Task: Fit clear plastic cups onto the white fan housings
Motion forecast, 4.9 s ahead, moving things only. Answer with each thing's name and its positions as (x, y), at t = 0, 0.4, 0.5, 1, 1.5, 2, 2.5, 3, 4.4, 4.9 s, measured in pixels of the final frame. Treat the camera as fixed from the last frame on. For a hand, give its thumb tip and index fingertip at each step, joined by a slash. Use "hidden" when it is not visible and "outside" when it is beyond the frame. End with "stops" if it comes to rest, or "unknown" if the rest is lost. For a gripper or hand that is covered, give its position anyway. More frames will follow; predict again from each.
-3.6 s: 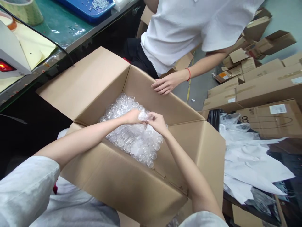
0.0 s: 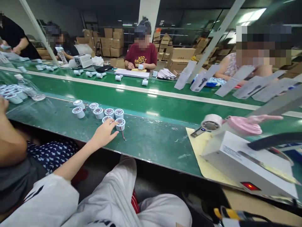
white fan housing: (120, 124) (128, 132) (132, 149) (149, 188) (152, 191) (152, 197) (169, 199) (203, 220) outside outside
clear plastic cup: hidden hidden outside (163, 202) (164, 202) (165, 210) (179, 213) outside outside outside
left hand: (117, 132)/(120, 128) (130, 135)/(131, 131) (136, 137)/(137, 147) (152, 203)/(158, 186) (150, 206)/(159, 184) (144, 213)/(165, 191) (164, 207)/(174, 185) outside/(207, 208) outside outside

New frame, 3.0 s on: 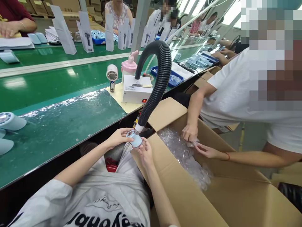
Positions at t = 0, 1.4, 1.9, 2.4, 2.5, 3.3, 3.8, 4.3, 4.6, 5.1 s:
white fan housing: (134, 139) (117, 166) (116, 169) (116, 171) (116, 171) (111, 159) (114, 164) (118, 163) (117, 164) (98, 148)
clear plastic cup: (139, 143) (125, 165) (124, 170) (125, 173) (125, 173) (136, 166) (128, 168) (127, 166) (126, 167) (142, 161)
left hand: (135, 141)/(135, 131) (113, 184)/(122, 153) (112, 186)/(121, 157) (111, 187)/(121, 160) (111, 186)/(121, 159) (110, 174)/(114, 151) (109, 183)/(118, 155) (112, 179)/(121, 152) (112, 181)/(120, 154) (96, 143)/(101, 142)
right hand: (140, 144)/(140, 138) (127, 162)/(125, 158) (127, 154)/(123, 165) (128, 160)/(125, 166) (128, 160)/(125, 165) (145, 157)/(138, 164) (133, 154)/(131, 165) (130, 147)/(118, 170) (128, 148)/(119, 170) (152, 149)/(142, 163)

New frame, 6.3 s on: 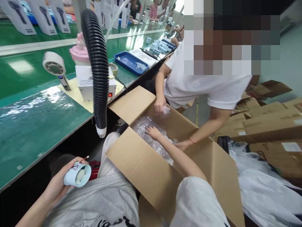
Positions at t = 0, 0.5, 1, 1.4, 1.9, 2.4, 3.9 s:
white fan housing: (77, 175) (67, 175) (59, 185) (45, 197) (42, 195) (38, 198) (21, 219)
clear plastic cup: hidden hidden (141, 154) (99, 156) (92, 169) (92, 172) (92, 182)
left hand: (78, 158)/(83, 161) (72, 161)/(79, 159) (78, 161)/(85, 166) (79, 175)/(82, 172) (79, 192)/(82, 166) (70, 191)/(81, 160) (65, 218)/(69, 175)
right hand: (145, 136)/(144, 133) (155, 141)/(157, 141) (167, 134)/(157, 142) (90, 169)/(86, 154) (79, 175)/(87, 180) (83, 187)/(75, 174) (78, 171)/(86, 177)

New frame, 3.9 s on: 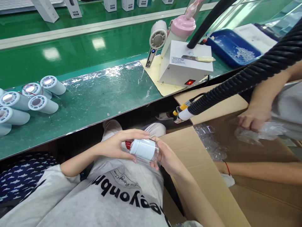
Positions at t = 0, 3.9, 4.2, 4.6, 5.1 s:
white fan housing: (143, 149) (69, 55) stops
white fan housing: (53, 85) (90, 120) (120, 133) (128, 139) (137, 138)
clear plastic cup: (151, 152) (71, 58) stops
clear plastic cup: hidden hidden (195, 148) (144, 136) (152, 137)
left hand: (137, 164)/(152, 137) (90, 107)/(102, 118) (124, 122)/(128, 129) (135, 135)/(136, 135) (137, 150)/(144, 130)

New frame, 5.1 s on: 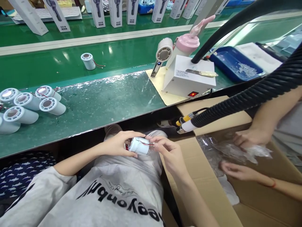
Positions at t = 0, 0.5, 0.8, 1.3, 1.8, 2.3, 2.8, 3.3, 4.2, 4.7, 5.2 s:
white fan housing: (140, 146) (140, 150) (141, 148) (172, 135) (158, 144) (154, 155) (153, 158) (161, 141) (167, 134) (161, 140) (145, 140)
clear plastic cup: (155, 146) (153, 154) (153, 152) (179, 144) (168, 152) (164, 160) (161, 162) (166, 147) (170, 140) hidden hidden
left hand: (139, 158)/(147, 138) (138, 162)/(147, 138) (138, 161)/(147, 134) (175, 137)/(174, 127) (152, 155)/(162, 135) (146, 169)/(165, 144) (143, 173)/(163, 149) (162, 146)/(166, 129) (168, 142)/(172, 126) (165, 133)/(163, 134) (148, 132)/(151, 138)
right hand: (154, 144)/(153, 151) (145, 161)/(145, 145) (146, 160)/(148, 145) (169, 145)/(176, 138) (159, 157)/(165, 145) (161, 169)/(164, 150) (169, 162)/(160, 153) (173, 143)/(164, 141) (179, 136)/(167, 134) outside (240, 183)/(233, 180)

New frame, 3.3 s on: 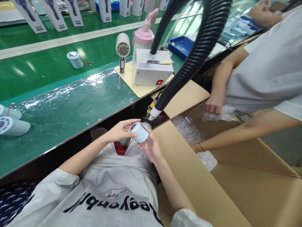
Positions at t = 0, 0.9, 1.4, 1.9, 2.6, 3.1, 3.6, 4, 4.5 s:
white fan housing: (139, 132) (143, 125) (137, 132) (126, 136) (118, 141) (126, 142) (128, 143) (128, 143) (128, 147)
clear plastic cup: (144, 137) (148, 130) hidden hidden hidden hidden hidden hidden hidden
clear plastic cup: hidden hidden hidden hidden (198, 128) (140, 134) (140, 140) (140, 145) (139, 148)
left hand: (138, 137)/(142, 121) (143, 132)/(147, 117) (139, 125)/(140, 126) (127, 128)/(131, 133) (118, 131)/(119, 136) (131, 139)/(131, 138) (129, 154)/(135, 135) (128, 154)/(133, 133) (126, 161)/(135, 137)
right hand: (148, 132)/(143, 132) (153, 124)/(145, 125) outside (208, 149)/(204, 149) (202, 120)/(193, 128) (137, 144)/(133, 139) (137, 135)/(141, 144) (132, 153)/(132, 144) (136, 151)/(134, 141)

